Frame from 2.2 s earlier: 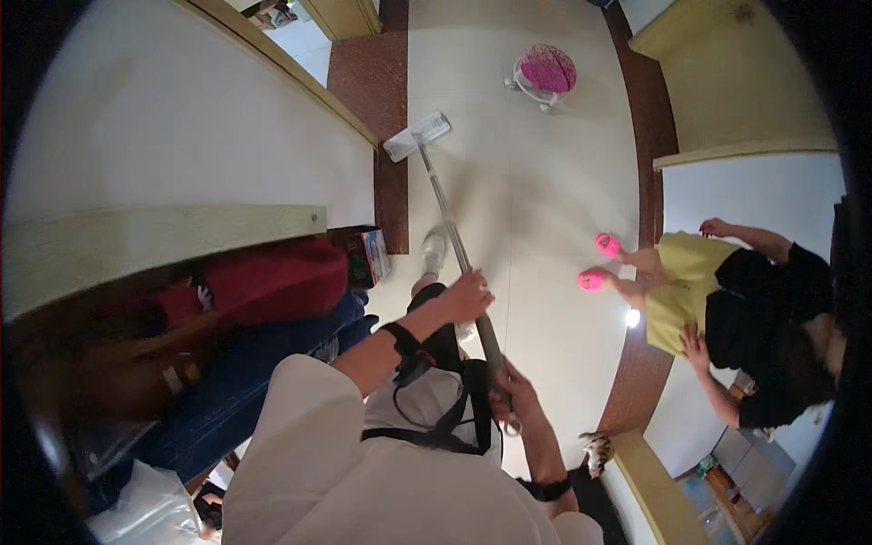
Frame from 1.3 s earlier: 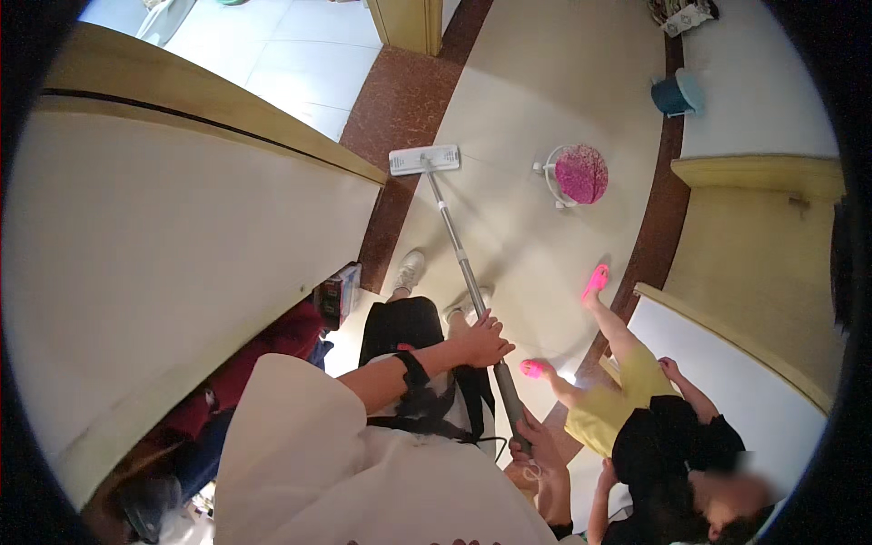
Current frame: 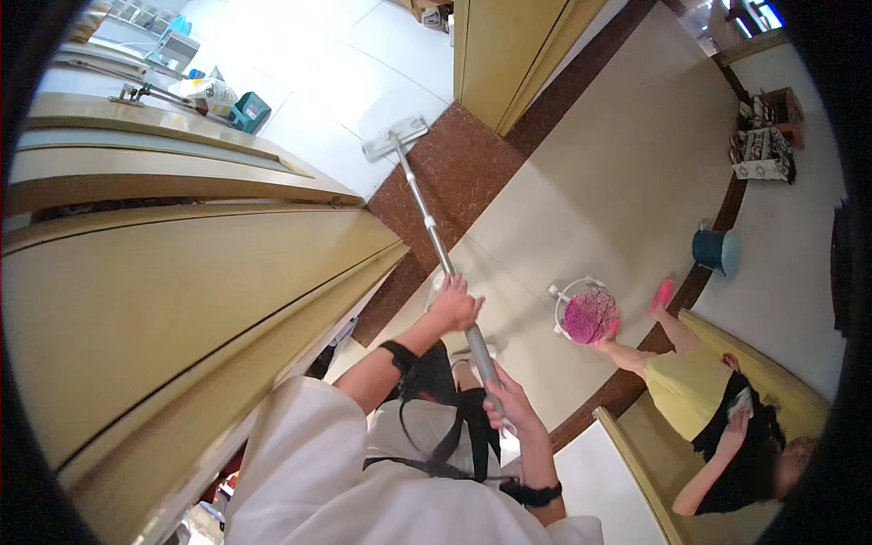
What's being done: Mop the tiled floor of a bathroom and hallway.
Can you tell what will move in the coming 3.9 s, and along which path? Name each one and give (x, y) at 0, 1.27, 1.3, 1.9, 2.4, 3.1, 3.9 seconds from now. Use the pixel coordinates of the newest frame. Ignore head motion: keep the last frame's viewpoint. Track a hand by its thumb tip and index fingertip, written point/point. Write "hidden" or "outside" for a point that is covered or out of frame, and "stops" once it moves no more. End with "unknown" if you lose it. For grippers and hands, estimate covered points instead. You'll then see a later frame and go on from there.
flat mop with silver handle: (432, 228) (378, 157) (375, 157) (412, 178) (311, 75) (450, 110) outside
left hand: (480, 303)/(465, 302) (437, 212)/(433, 214) (433, 203)/(428, 207) (477, 229)/(473, 228) (370, 99)/(369, 112) (562, 171)/(553, 184) (372, 16)/(366, 30)
right hand: (488, 383)/(489, 362) (458, 287)/(457, 268) (453, 275)/(451, 259) (523, 301)/(515, 281) (383, 112)/(385, 116) (641, 216)/(624, 211) (373, 16)/(382, 23)

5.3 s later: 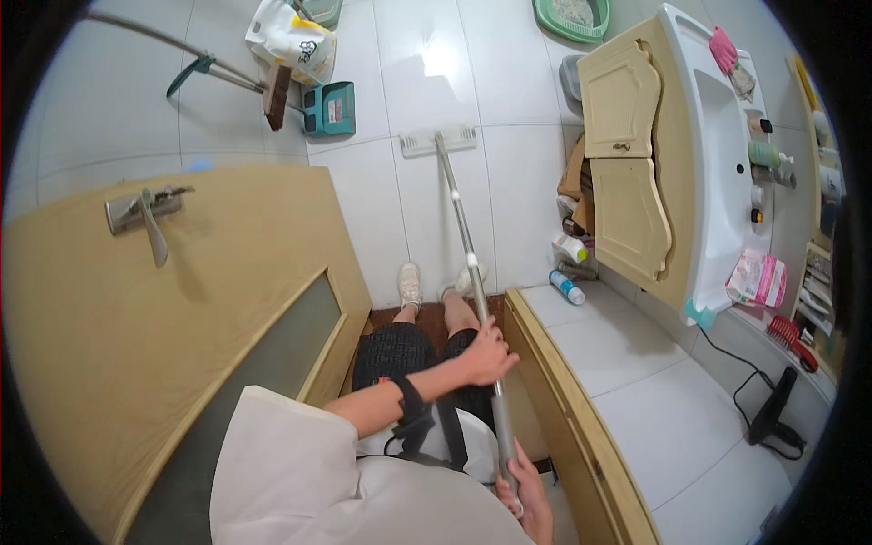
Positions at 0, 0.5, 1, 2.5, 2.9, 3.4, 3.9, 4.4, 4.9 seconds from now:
flat mop with silver handle: (471, 260) (478, 86) (454, 72) (483, 36) outside outside outside outside outside
left hand: (508, 356)/(499, 353) (509, 165)/(492, 163) (500, 160)/(489, 165) (544, 122)/(518, 124) outside (517, 3)/(487, 8) outside outside outside
right hand: (509, 460)/(508, 435) (529, 251)/(521, 238) (537, 236)/(528, 225) (589, 160)/(556, 180) outside outside outside outside outside

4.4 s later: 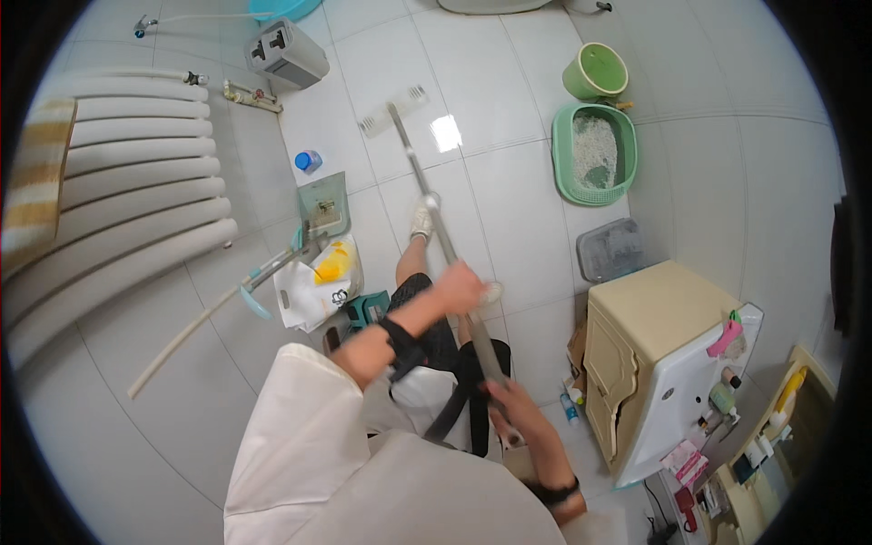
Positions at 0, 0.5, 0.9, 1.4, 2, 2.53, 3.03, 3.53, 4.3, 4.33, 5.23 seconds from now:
flat mop with silver handle: (432, 204) (457, 224) (486, 187) (502, 309) (523, 285) (528, 387) (520, 437) (541, 390) (519, 471) stops
left hand: (485, 292)/(469, 295) (493, 343)/(478, 342) (477, 302)/(470, 299) (495, 390)/(479, 383) (491, 328)/(486, 322) (508, 436)/(492, 430) (511, 479)/(503, 475) (532, 422)/(522, 418) (517, 510)/(507, 507) (518, 507)/(508, 505) (529, 500)/(520, 498)
right hand: (493, 383)/(486, 389) (487, 435)/(476, 441) (467, 385)/(454, 391) (472, 468)/(461, 467) (494, 424)/(485, 428) (492, 502)/(484, 505) (500, 538)/(496, 533) (515, 493)/(506, 493) outside outside (516, 540)/outside

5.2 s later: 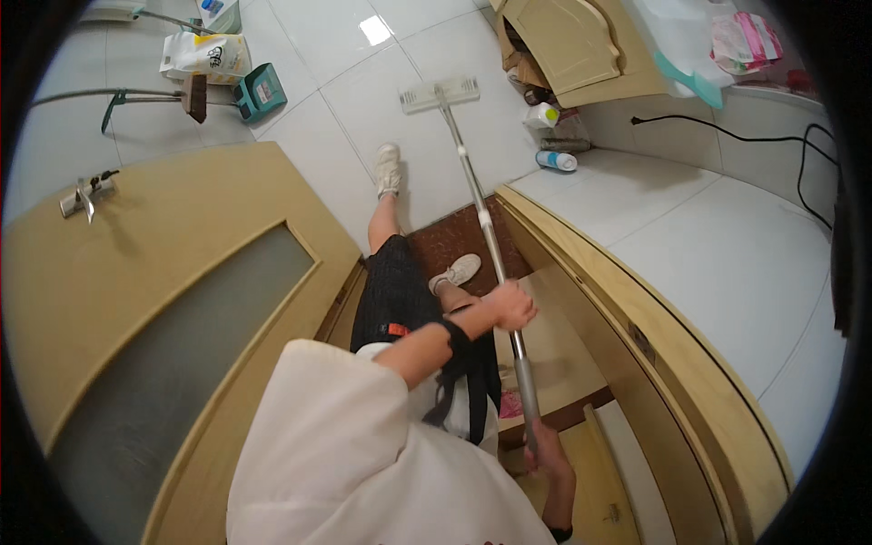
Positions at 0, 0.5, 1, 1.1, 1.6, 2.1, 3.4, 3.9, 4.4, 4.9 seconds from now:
flat mop with silver handle: (485, 219) (482, 271) (359, 150) (382, 176) (480, 345) (371, 254) (490, 243) (470, 325) (453, 419) (447, 390)
left hand: (535, 313)/(516, 316) (543, 360)/(534, 362) (418, 187)/(410, 199) (438, 215)/(427, 227) (536, 395)/(529, 395) (430, 293)/(425, 294) (509, 300)/(495, 299) (483, 377)/(469, 374) (455, 439)/(447, 432) (439, 412)/(429, 404)
right hand: (539, 420)/(529, 443) (569, 450)/(562, 471) (444, 293)/(445, 314) (464, 323)/(464, 346) (568, 467)/(567, 482) (463, 389)/(467, 403) (485, 405)/(477, 415) (461, 469)/(459, 477) (434, 509)/(431, 513) (413, 483)/(406, 487)

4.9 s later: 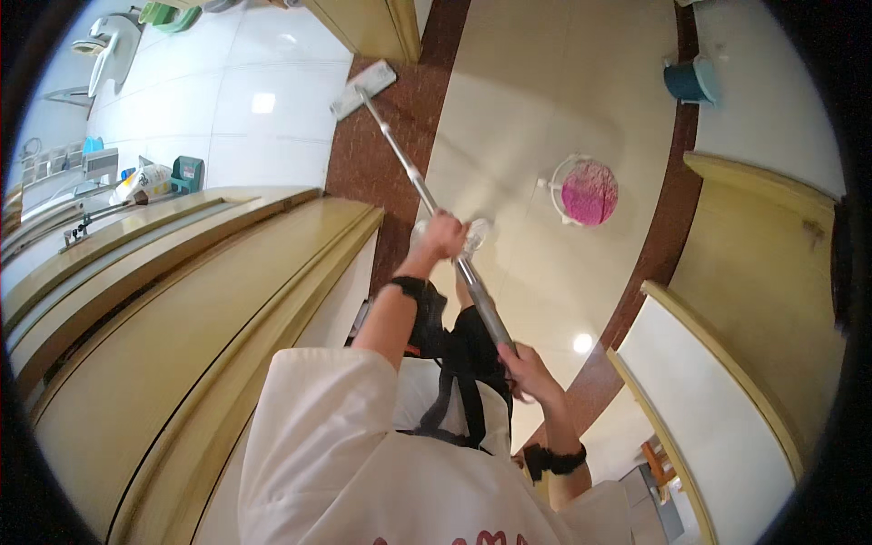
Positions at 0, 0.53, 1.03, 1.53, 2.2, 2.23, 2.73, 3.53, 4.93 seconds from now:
flat mop with silver handle: (414, 174) (439, 265) (427, 275) (422, 301) (469, 330) (474, 326) (482, 249) (528, 178) outside
left hand: (471, 231)/(458, 238) (485, 323)/(471, 328) (470, 331)/(462, 329) (473, 361)/(472, 357) (507, 388)/(497, 387) (508, 387)/(498, 387) (514, 312)/(501, 320) (548, 218)/(538, 236) outside
right hand: (503, 345)/(507, 365) (504, 429)/(504, 443) (503, 427)/(495, 445) (514, 458)/(504, 477) (523, 483)/(518, 496) (523, 482)/(519, 494) (513, 434)/(512, 446) (573, 353)/(559, 372) outside/(628, 8)

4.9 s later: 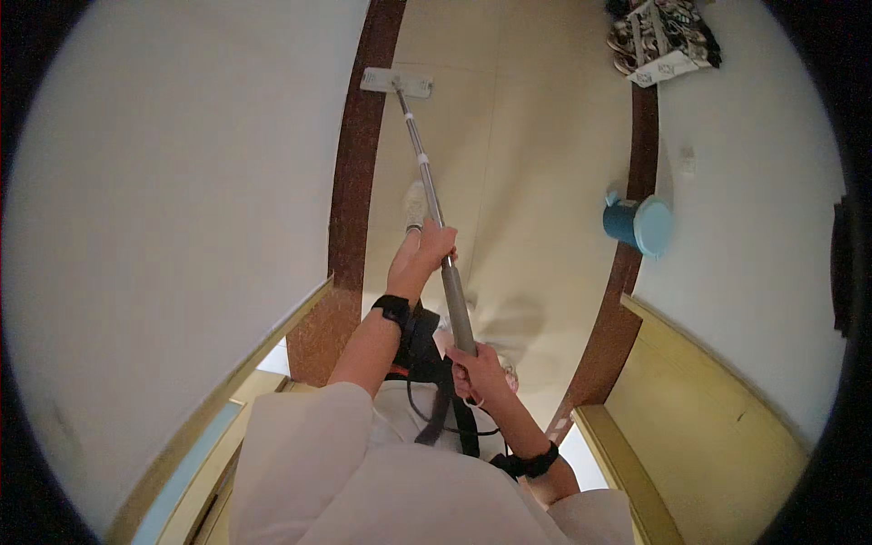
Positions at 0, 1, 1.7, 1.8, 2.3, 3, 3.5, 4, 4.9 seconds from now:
flat mop with silver handle: (424, 162) (457, 114) outside outside outside outside outside outside outside
left hand: (456, 230)/(440, 227) (499, 212)/(496, 205) outside outside (466, 1)/(463, 2) outside (498, 28)/(492, 30) outside (564, 42)/(555, 42)
right hand: (450, 350)/(460, 363) (577, 299)/(567, 333) outside/(479, 4) outside outside outside (545, 17)/(542, 20) outside (648, 47)/(651, 56)

